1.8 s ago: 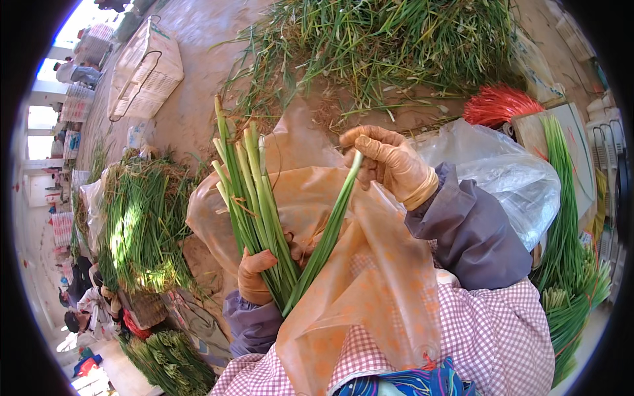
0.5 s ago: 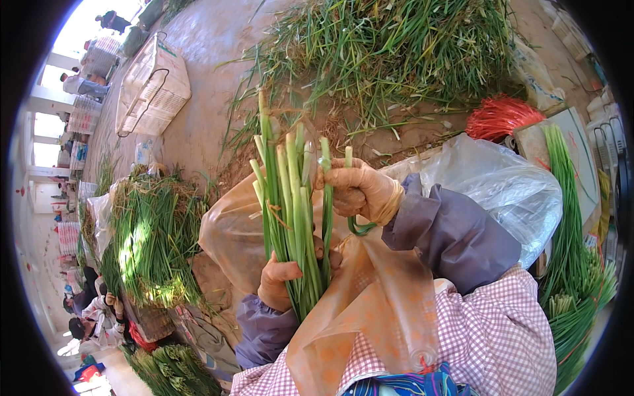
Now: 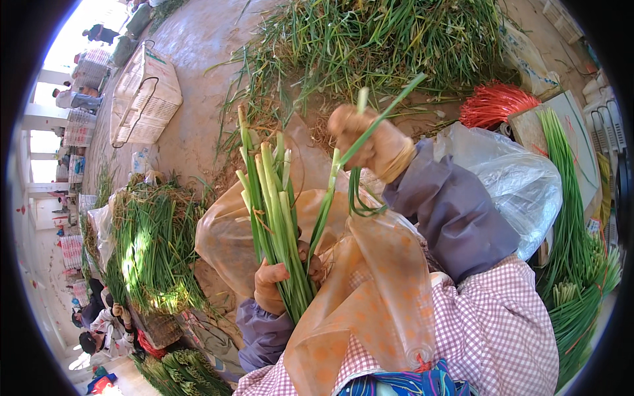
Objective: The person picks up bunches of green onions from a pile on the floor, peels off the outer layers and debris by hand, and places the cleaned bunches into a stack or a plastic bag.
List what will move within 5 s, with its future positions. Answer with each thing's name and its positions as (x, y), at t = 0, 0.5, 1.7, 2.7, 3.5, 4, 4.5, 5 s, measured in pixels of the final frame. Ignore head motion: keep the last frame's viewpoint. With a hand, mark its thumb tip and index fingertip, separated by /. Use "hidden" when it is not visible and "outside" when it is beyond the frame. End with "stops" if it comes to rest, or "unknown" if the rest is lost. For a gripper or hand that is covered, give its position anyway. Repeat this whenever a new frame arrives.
bunch of green onions with dry outer leaves: (278, 226) (272, 230) (289, 241) (300, 241) (274, 246) (271, 251) (264, 253) (258, 246)
bunch of peeled green onions: (356, 173) (353, 180) (326, 161) (416, 30) (354, 205) (389, 182) (365, 183) (310, 223)
left hand: (284, 272)/(296, 229) (281, 271)/(289, 230) (297, 286)/(307, 249) (295, 256)/(306, 232) (263, 251)/(283, 240) (256, 253)/(282, 244) (246, 257)/(278, 249) (240, 257)/(267, 235)
right hand: (340, 117)/(336, 128) (333, 138)/(320, 138) (271, 158)/(271, 162) (389, 14)/(385, 9) (327, 222)/(322, 218) (347, 158)/(346, 165) (333, 142)/(308, 148) (282, 244)/(261, 235)

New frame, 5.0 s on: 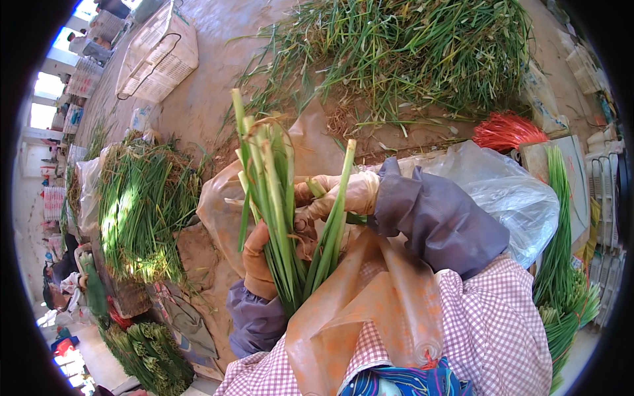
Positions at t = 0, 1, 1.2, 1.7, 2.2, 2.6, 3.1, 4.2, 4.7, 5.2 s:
bunch of green onions with dry outer leaves: (276, 218) (258, 227) (260, 221) (272, 218) (288, 206) (277, 211) (278, 171) (307, 163) (304, 170) (297, 179)
bunch of peeled green onions: (332, 203) (418, 149) (447, 102) (402, 115) (376, 169) (408, 127) (418, 122) (395, 135) (377, 198) (399, 112)
left hand: (254, 226)/(288, 207) (245, 222)/(264, 205) (243, 222)/(265, 210) (254, 224)/(284, 205) (281, 216)/(302, 198) (273, 222)/(303, 204) (291, 173)/(292, 147) (324, 158)/(320, 143) (318, 162)/(314, 150) (311, 165)/(313, 159)
right hand: (300, 220)/(275, 208) (432, 78)/(427, 87) (457, 58)/(446, 62) (448, 35)/(438, 37) (327, 126)/(320, 132) (422, 41)/(421, 47) (395, 63)/(394, 75) (366, 96)/(363, 82) (361, 228)/(362, 226) (363, 50)/(366, 50)

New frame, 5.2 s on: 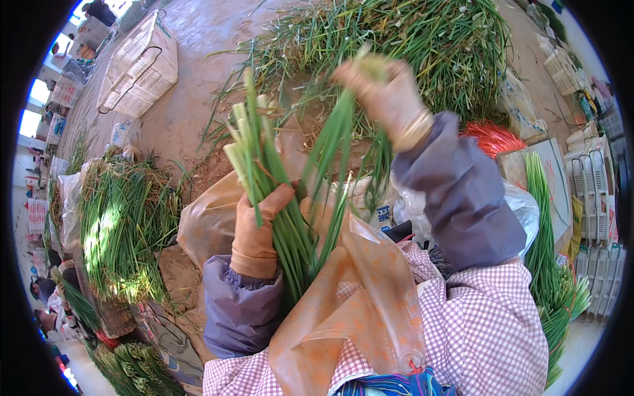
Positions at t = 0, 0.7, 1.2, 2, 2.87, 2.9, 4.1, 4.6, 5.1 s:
bunch of green onions with dry outer leaves: (274, 203) (248, 216) (284, 204) (267, 213) (227, 239) (224, 236) (294, 167) (300, 177) (291, 181)
bunch of peeled green onions: (374, 134) (357, 200) (332, 195) (349, 163) (384, 128) (386, 128) (364, 139) (385, 166) (367, 153)
left hand: (288, 189)/(290, 182) (253, 202)/(259, 188) (301, 204)/(305, 193) (282, 220)/(291, 202) (232, 217)/(232, 196) (225, 213)/(224, 193) (323, 150)/(309, 134) (328, 164)/(316, 144) (316, 163)/(303, 146)
right hand: (340, 71)/(342, 71) (323, 185)/(321, 188) (304, 154)/(302, 160) (327, 104)/(329, 106) (388, 51)/(376, 53) (391, 53)/(380, 55) (331, 135)/(339, 115) (333, 117)/(328, 110) (353, 131)/(345, 128)

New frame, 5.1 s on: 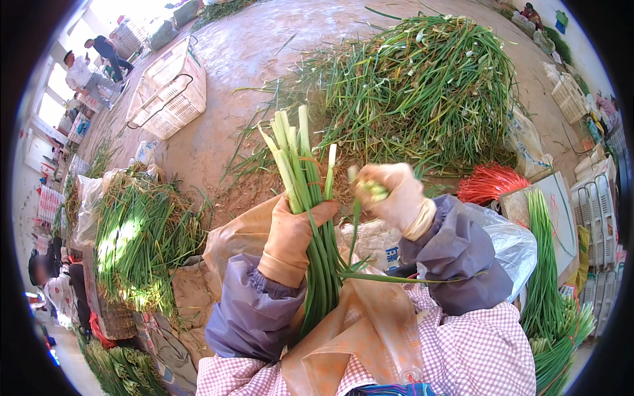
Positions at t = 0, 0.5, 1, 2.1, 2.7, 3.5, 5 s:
bunch of green onions with dry outer leaves: (312, 218) (318, 218) (313, 220) (294, 221) (265, 226) (275, 223) (272, 233)
bunch of peeled green onions: (378, 198) (377, 213) (399, 206) (366, 227) (390, 222) (383, 217) (376, 207)
left hand: (334, 204)/(324, 189) (344, 207)/(334, 194) (333, 207)/(329, 197) (320, 207)/(303, 191) (273, 198)/(261, 193) (282, 204)/(286, 187) (264, 215)/(270, 195)
right hand: (367, 178)/(360, 176) (346, 173)/(343, 173) (365, 176)/(361, 169) (346, 216)/(344, 209) (369, 195)/(369, 188) (344, 179)/(340, 174) (345, 183)/(340, 164)

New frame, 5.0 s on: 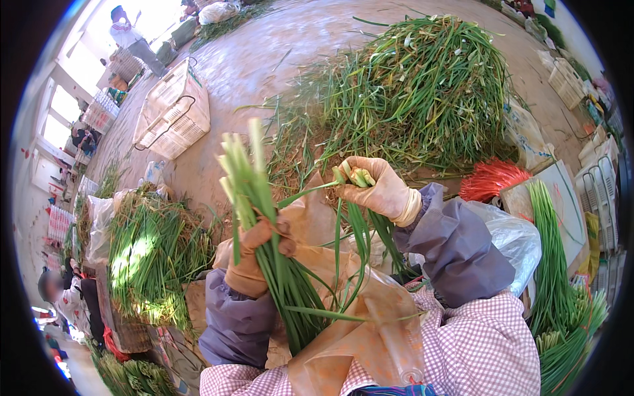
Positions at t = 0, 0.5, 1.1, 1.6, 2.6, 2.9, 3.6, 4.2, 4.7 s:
bunch of green onions with dry outer leaves: (270, 243) (297, 225) (299, 233) (303, 240) (296, 242) (302, 241) (304, 244) (304, 244) (299, 249)
bunch of peeled green onions: (369, 213) (364, 215) (390, 194) (370, 217) (406, 170) (382, 198) (378, 202) (387, 192) (405, 186)
left hand: (262, 227)/(268, 209) (327, 204)/(320, 185) (321, 215)/(316, 204) (319, 224)/(318, 211) (305, 222)/(308, 205) (310, 227)/(319, 210) (313, 232)/(319, 211) (312, 234)/(321, 211) (314, 236)/(315, 211)
right hand: (337, 193)/(332, 175) (337, 190)/(334, 181) (381, 141)/(375, 135) (326, 184)/(326, 178) (418, 96)/(421, 100) (344, 164)/(344, 160) (352, 152)/(353, 152) (371, 126)/(362, 130) (397, 112)/(399, 114)

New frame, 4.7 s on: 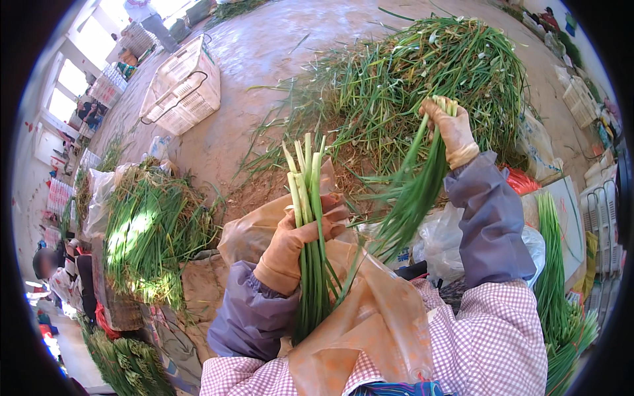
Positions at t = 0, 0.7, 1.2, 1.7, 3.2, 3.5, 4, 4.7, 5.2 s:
bunch of green onions with dry outer leaves: (311, 236) (304, 243) (292, 238) (322, 232) (338, 245) (336, 248) (330, 236) (338, 237) (329, 231)
bunch of peeled green onions: (421, 180) (408, 198) (466, 173) (391, 218) (398, 234) (406, 234) (411, 221) (388, 233) (410, 219)
left hand: (329, 224)/(330, 197) (306, 210)/(309, 201) (281, 195)/(299, 181) (332, 202)/(330, 187) (359, 228)/(353, 215) (353, 226)/(348, 217) (342, 204)/(342, 200) (359, 215)/(355, 200) (344, 211)/(341, 200)
right hand: (420, 105)/(422, 107) (401, 137)/(395, 139) (467, 118)/(462, 118) (349, 190)/(347, 183) (355, 209)/(359, 208) (371, 221)/(367, 216) (385, 196)/(385, 194) (352, 206)/(353, 196) (389, 162)/(388, 153)

